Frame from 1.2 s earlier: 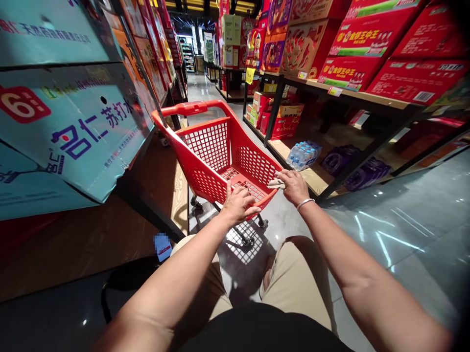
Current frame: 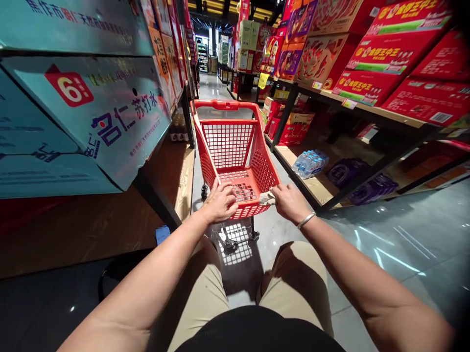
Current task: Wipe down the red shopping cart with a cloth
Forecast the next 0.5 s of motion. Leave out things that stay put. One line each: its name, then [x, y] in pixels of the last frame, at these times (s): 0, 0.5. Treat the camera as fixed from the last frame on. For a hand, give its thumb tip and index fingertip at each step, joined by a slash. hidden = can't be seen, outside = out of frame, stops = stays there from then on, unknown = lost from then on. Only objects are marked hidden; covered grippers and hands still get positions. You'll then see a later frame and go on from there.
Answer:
beige cloth: [267, 198] [261, 215]
left hand: [239, 207]/[237, 206] [233, 215]/[234, 213]
right hand: [279, 196]/[274, 196] [272, 213]/[270, 215]

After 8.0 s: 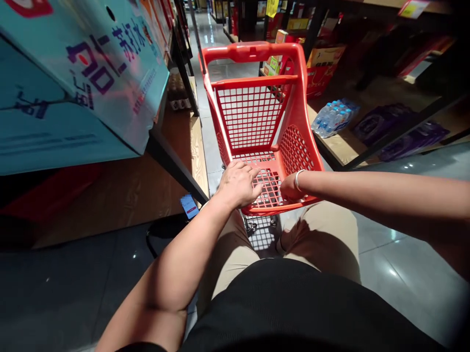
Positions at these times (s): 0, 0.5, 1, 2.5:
red shopping cart: [258, 142] [259, 137] [254, 131] [251, 134]
beige cloth: hidden [282, 184] [298, 178] [283, 161]
left hand: [263, 184]/[260, 171] [268, 178]/[265, 164] [283, 192]/[274, 187] [257, 186]/[247, 187]
right hand: [284, 195]/[283, 194] [287, 185]/[281, 183] [312, 182]/[289, 176] [300, 171]/[284, 159]

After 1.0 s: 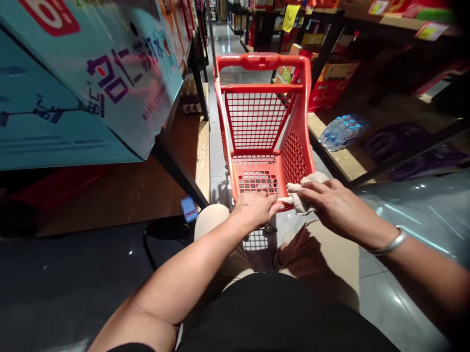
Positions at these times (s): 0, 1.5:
beige cloth: [303, 194] [288, 174]
left hand: [285, 206]/[276, 199] [259, 198]/[248, 197]
right hand: [317, 200]/[293, 190] [305, 186]/[289, 173]

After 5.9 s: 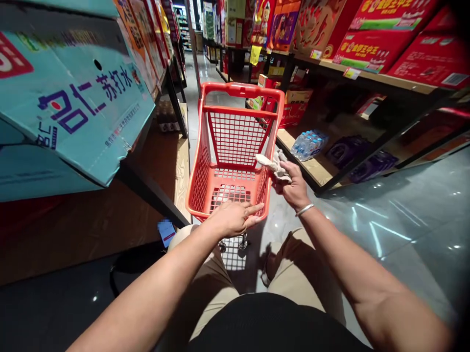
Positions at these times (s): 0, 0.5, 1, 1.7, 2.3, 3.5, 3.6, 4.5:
red shopping cart: [235, 161] [240, 160] [242, 158] [260, 155] [263, 156] [257, 154] [256, 155] [248, 160]
beige cloth: [275, 166] [274, 201] [275, 185] [277, 163] [255, 176] [269, 166] [248, 179] [248, 183]
left hand: [261, 219]/[263, 204] [271, 213]/[263, 192] [264, 214]/[261, 198] [244, 205]/[250, 193] [249, 193]/[239, 195] [233, 186]/[231, 187] [228, 187]/[224, 192] [222, 182]/[219, 197]
right hand: [276, 181]/[273, 164] [272, 202]/[272, 193] unknown

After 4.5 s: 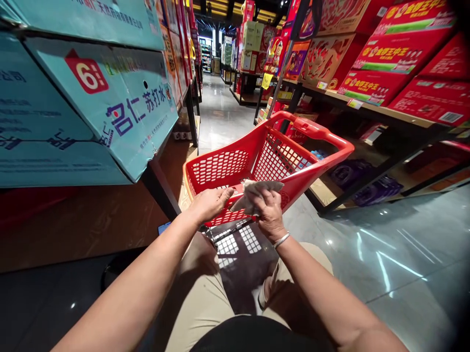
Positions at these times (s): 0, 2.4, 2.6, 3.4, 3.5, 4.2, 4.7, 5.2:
beige cloth: [255, 194] [260, 222] [272, 208] [295, 174] [303, 167] [290, 176] [270, 192] [279, 199]
left hand: [232, 190]/[226, 204] [229, 190]/[229, 198] [224, 190]/[225, 199] [223, 200]/[226, 195] [223, 199]/[225, 195] [248, 203]/[243, 178] [252, 196]/[253, 185] [267, 187]/[266, 183]
right hand: [256, 205]/[250, 191] [259, 218]/[256, 215] [272, 209]/[271, 206] [297, 178]/[291, 168] [306, 174]/[302, 159] [296, 176]/[288, 169] [277, 186]/[270, 178] [284, 203]/[278, 196]

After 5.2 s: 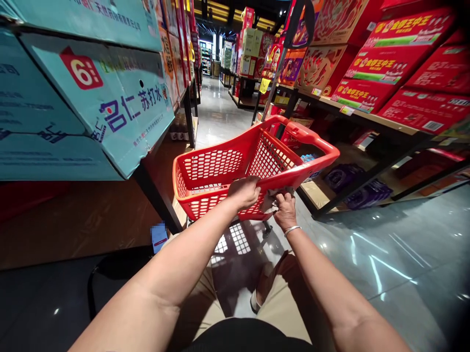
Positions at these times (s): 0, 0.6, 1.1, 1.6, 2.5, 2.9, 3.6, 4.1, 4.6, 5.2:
red shopping cart: [250, 173] [250, 171] [252, 171] [253, 170] [258, 179] [259, 181] [253, 178] [246, 167] [232, 154] [234, 150]
beige cloth: [272, 200] [277, 203] [299, 182] [281, 200] [347, 176] [296, 198] [301, 201] [270, 178] [279, 166] [244, 162]
left hand: [260, 188]/[259, 184] [261, 185]/[260, 184] [259, 184]/[260, 181] [258, 178]/[253, 179] [256, 182]/[253, 183] [257, 186]/[247, 188] [267, 197]/[270, 180] [261, 177]/[258, 169] [246, 163]/[242, 157] [239, 164]/[240, 157]
right hand: [278, 204]/[272, 197] [275, 207]/[278, 202] [292, 185]/[305, 179] [277, 203]/[287, 197] [339, 179]/[346, 170] [306, 199]/[294, 187] [309, 206]/[295, 184] [271, 182]/[266, 171] [281, 163]/[273, 160] [250, 160]/[246, 159]

